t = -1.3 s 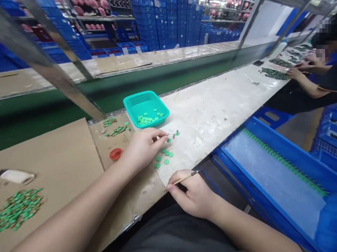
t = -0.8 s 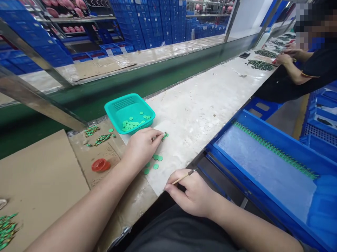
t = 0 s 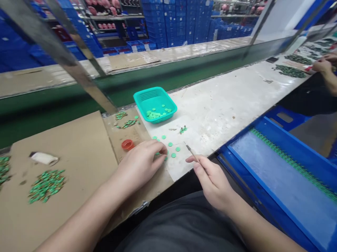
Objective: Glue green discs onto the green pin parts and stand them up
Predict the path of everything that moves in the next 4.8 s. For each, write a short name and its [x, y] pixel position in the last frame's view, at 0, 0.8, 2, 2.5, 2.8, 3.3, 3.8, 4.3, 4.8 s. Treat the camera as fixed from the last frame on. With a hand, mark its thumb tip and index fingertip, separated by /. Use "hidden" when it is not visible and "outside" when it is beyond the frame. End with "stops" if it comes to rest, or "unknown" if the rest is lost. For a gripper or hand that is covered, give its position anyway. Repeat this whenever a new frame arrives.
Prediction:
wooden glue applicator stick: [196, 158] [144, 161] [131, 119] [126, 123] [123, 125] [122, 124] [146, 175] [144, 175] [143, 173]
green disc: [157, 155] [133, 184] [134, 180] [140, 182] [139, 182] stops
left hand: [160, 156]/[160, 159] [131, 186]/[131, 187] [123, 198]/[135, 190] [124, 208]/[138, 195] [126, 206]/[137, 193] [124, 203]/[136, 191] [131, 205]/[138, 192] [134, 205]/[137, 187] [135, 206]/[138, 187]
right hand: [194, 163]/[185, 164] [138, 184]/[137, 159] [114, 139]/[123, 146] [114, 143]/[124, 149] [114, 144]/[124, 150] [112, 144]/[121, 150] [130, 179]/[131, 188] [126, 181]/[132, 189] [125, 181]/[133, 189]

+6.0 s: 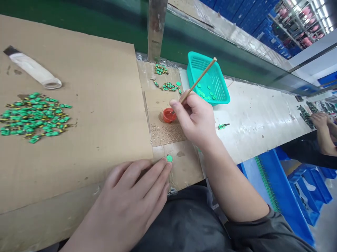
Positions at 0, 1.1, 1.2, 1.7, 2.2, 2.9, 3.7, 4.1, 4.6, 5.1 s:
wooden glue applicator stick: [195, 85] [210, 91] [221, 116] [209, 155] [206, 155] [208, 153] [189, 183] [190, 197] [198, 191] [196, 202]
green disc: [169, 158] [169, 158] [170, 157] [170, 157] [170, 157] [170, 157] [169, 164] stops
left hand: [161, 185]/[169, 173] [162, 186]/[169, 174] [164, 185]/[170, 171] [166, 183]/[172, 168] [165, 184]/[171, 169] [165, 183]/[172, 166] [167, 196]/[168, 177] outside unknown
right hand: [170, 100]/[185, 116] [176, 109]/[186, 125] [179, 125]/[187, 140] [176, 158]/[181, 171] [174, 158]/[179, 170] [176, 155]/[182, 168] [172, 174]/[167, 176] [172, 182]/[175, 184] [178, 176]/[179, 179] [155, 188]/[151, 186]

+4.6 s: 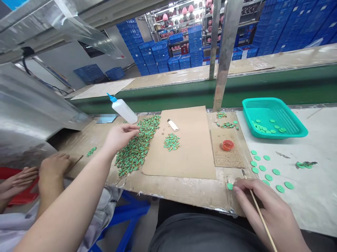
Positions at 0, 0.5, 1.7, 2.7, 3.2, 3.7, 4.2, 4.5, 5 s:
wooden glue applicator stick: [259, 212] [248, 201] [259, 180] [268, 175] [268, 177] [261, 175] [250, 178] [271, 169] [260, 162]
green and gold pin part: [138, 128] [181, 150] [219, 174] [234, 179] [235, 181] [235, 181] [235, 181] [234, 182] [231, 180]
left hand: [141, 130]/[138, 130] [182, 146]/[172, 145] [222, 174]/[215, 172] [229, 180]/[236, 180] [230, 182]/[237, 182] [232, 182]/[236, 181] [229, 181]/[232, 184] [228, 181]/[235, 183] [229, 182]/[230, 178]
right hand: [236, 188]/[237, 192] [218, 175]/[216, 176] [261, 172]/[246, 160] [258, 178]/[250, 180] [250, 179]/[248, 188] [244, 178]/[238, 184] [239, 181]/[239, 189] [248, 173]/[252, 188] [242, 174]/[247, 185]

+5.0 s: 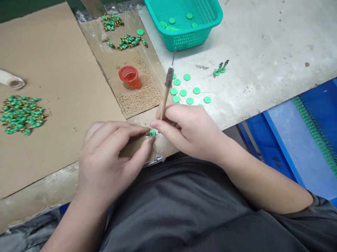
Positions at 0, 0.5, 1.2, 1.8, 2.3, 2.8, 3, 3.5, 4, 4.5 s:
wooden glue applicator stick: [166, 93] [156, 98] [152, 97] [185, 108] [183, 115] [149, 146] [177, 112] [199, 117] [198, 122] [188, 128]
green disc: [152, 133] [152, 135] [153, 135] [155, 134] [155, 134] [155, 134] [155, 134] [150, 139] [130, 153] [135, 142]
green and gold pin part: [149, 134] [150, 135] [150, 135] [152, 135] [152, 136] [151, 135] [151, 135] [143, 136] [115, 144] [123, 136]
left hand: [148, 137]/[145, 133] [147, 136]/[147, 137] [147, 136]/[150, 134] [146, 138]/[152, 136] [146, 138]/[150, 140] [145, 140]/[148, 142] [144, 139]/[149, 137] [137, 136]/[140, 137] [96, 137]/[117, 150] [121, 128]/[127, 134]
right hand: [147, 122]/[159, 132] [140, 127]/[153, 141] [141, 121]/[155, 134] [155, 131]/[158, 138] [153, 135]/[154, 142] [153, 139]/[142, 154] [154, 130]/[154, 137] [171, 125]/[169, 130] [173, 127]/[168, 133] [173, 131]/[169, 135]

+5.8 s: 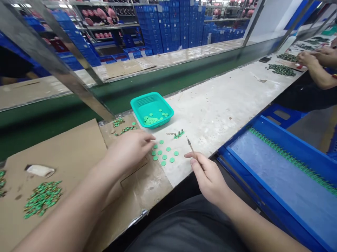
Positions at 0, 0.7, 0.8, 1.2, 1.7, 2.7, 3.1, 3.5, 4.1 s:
wooden glue applicator stick: [193, 152] [180, 163] [173, 167] [152, 183] [139, 146] [120, 139] [118, 139] [136, 186] [138, 189]
green disc: hidden hidden hidden [130, 192] [131, 190] [140, 190] [138, 190] stops
left hand: [152, 141]/[152, 144] [139, 188]/[147, 189] [134, 194]/[141, 195] [120, 209]/[132, 199] [127, 214]/[135, 196] [139, 216]/[140, 197] [136, 214]/[138, 195] [132, 217]/[138, 199] [134, 216]/[140, 198]
right hand: [191, 160]/[184, 159] [176, 175]/[172, 150] [171, 175]/[162, 155] [145, 190]/[131, 175] [126, 151]/[133, 154] [109, 150]/[118, 157] [107, 152]/[115, 158] [126, 186]/[125, 194] [125, 190]/[126, 200]

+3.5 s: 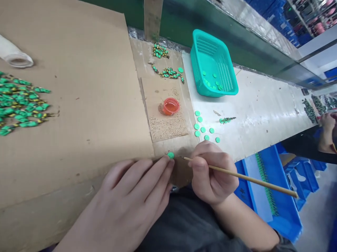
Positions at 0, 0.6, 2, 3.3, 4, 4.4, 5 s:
wooden glue applicator stick: [240, 176] [224, 175] [222, 71] [227, 157] [215, 157] [214, 156] [240, 162]
left hand: [166, 188]/[170, 169] [167, 187]/[172, 168] [166, 189]/[173, 168] [166, 187]/[171, 168] [166, 185]/[173, 168] [167, 185]/[172, 168] [167, 182]/[174, 161]
right hand: [196, 160]/[194, 170] [185, 161]/[186, 175] [187, 80]/[197, 104] [191, 152]/[194, 166] [182, 156]/[188, 169] [182, 156]/[187, 169] [207, 152]/[199, 153]

